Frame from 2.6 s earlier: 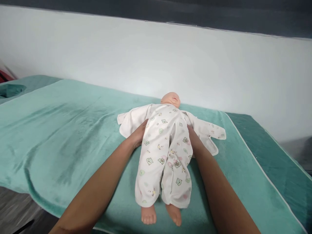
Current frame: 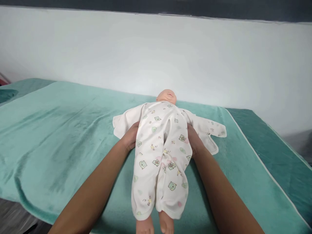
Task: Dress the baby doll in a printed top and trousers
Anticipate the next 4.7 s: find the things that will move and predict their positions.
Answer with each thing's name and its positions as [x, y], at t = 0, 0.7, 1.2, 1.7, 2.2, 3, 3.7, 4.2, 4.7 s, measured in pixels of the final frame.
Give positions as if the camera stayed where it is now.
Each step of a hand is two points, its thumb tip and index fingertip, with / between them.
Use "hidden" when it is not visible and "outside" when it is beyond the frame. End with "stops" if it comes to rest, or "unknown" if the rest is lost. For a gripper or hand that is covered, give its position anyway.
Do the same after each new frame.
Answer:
printed baby trousers: [162, 153] [160, 153] [161, 154] [159, 158] [160, 159] [160, 155] [161, 154] [162, 154] [164, 154]

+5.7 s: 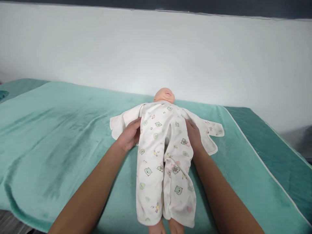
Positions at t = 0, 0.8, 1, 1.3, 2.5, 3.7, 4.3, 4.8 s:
left hand: [149, 121]/[152, 119] [161, 106]/[159, 107] [160, 107]/[156, 107] [154, 103]/[150, 105] [147, 110]/[151, 107] [137, 211]/[139, 209] [126, 222]/[131, 226] [133, 214]/[136, 218]
right hand: [184, 117]/[177, 120] [172, 110]/[173, 109] [170, 110]/[174, 112] [169, 105]/[171, 107] [175, 110]/[172, 108] [161, 210]/[152, 214] outside/[175, 231] [188, 214]/[183, 211]

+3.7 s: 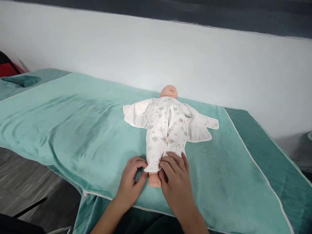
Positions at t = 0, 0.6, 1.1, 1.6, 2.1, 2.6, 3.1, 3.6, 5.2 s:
printed baby trousers: [167, 132] [169, 136] [170, 136] [173, 138] [174, 139] [175, 137] [173, 139] [169, 139] [167, 130]
left hand: [145, 170]/[147, 168] [138, 174]/[142, 176] [142, 171]/[144, 175] [142, 171]/[144, 173] [147, 175]/[153, 170] [143, 179]/[146, 184] [145, 126]/[146, 131] [143, 126]/[145, 132] unknown
right hand: [164, 168]/[157, 168] [179, 185]/[173, 178] [183, 175]/[180, 171] [183, 186]/[181, 184] [182, 187]/[181, 184] [171, 181]/[166, 183] [173, 117]/[172, 112] [180, 113]/[172, 112] [176, 130]/[171, 130]

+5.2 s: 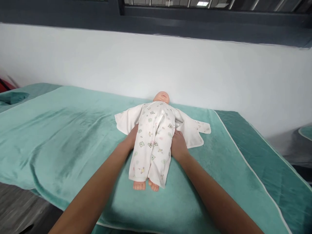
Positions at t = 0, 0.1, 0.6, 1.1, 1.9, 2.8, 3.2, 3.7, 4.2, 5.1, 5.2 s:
printed baby trousers: [155, 140] [155, 144] [157, 148] [155, 168] stops
printed long-sleeved baby top: [185, 125] [185, 125] [186, 126] [187, 128] [189, 130] [171, 117] [166, 120] [165, 122] [157, 122] stops
right hand: [167, 138]/[163, 138] [167, 139]/[162, 138] [174, 143]/[169, 146] [176, 153]/[169, 158] [176, 154]/[174, 163] [171, 132]/[172, 133] [167, 145]/[168, 139] [171, 144]/[167, 147] [158, 111]/[158, 109] [162, 110]/[160, 104] [161, 112]/[159, 105]

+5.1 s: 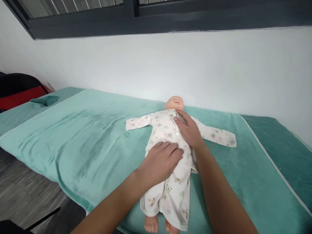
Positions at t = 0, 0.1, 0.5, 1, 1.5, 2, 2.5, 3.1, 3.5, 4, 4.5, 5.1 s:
printed baby trousers: [168, 184] [168, 184] [168, 184] [168, 184] [168, 184] [168, 184] [168, 184] [168, 184] [168, 184] [164, 179] [163, 184] [166, 181]
left hand: [175, 155]/[178, 155] [170, 153]/[172, 150] [151, 154]/[150, 160] [130, 129]/[129, 119] [123, 126]/[128, 118] [123, 128]/[128, 119] [123, 128]/[128, 119] [122, 128]/[125, 118] [121, 137]/[124, 128] [142, 209]/[146, 198] [133, 212]/[137, 212] [159, 224]/[165, 216]
right hand: [176, 117]/[174, 110] [174, 119]/[172, 110] [173, 119]/[168, 116] [174, 118]/[169, 114] [174, 119]/[170, 113] [220, 128]/[225, 125] [234, 138]/[234, 137] [192, 172]/[193, 162] [192, 194]/[195, 181] [166, 209]/[159, 208] [167, 230]/[160, 232] [179, 231]/outside

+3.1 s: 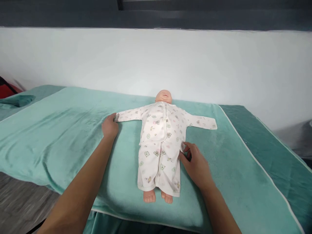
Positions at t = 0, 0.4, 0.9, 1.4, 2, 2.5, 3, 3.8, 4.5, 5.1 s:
left hand: [114, 123]/[116, 114] [114, 131]/[117, 122] [141, 190]/[143, 179] [133, 193]/[137, 192] [156, 196]/[162, 187] [152, 206]/[159, 201] [142, 137]/[145, 135] [162, 103]/[162, 104] [164, 100]/[163, 102] [165, 100]/[165, 100]
right hand: [182, 153]/[182, 145] [182, 168]/[184, 158] [161, 184]/[156, 184] [163, 198]/[158, 199] [173, 197]/[177, 203] [175, 210]/[178, 208] [178, 123]/[179, 123] [169, 99]/[169, 103] [167, 100]/[166, 102] [166, 102]/[163, 104]

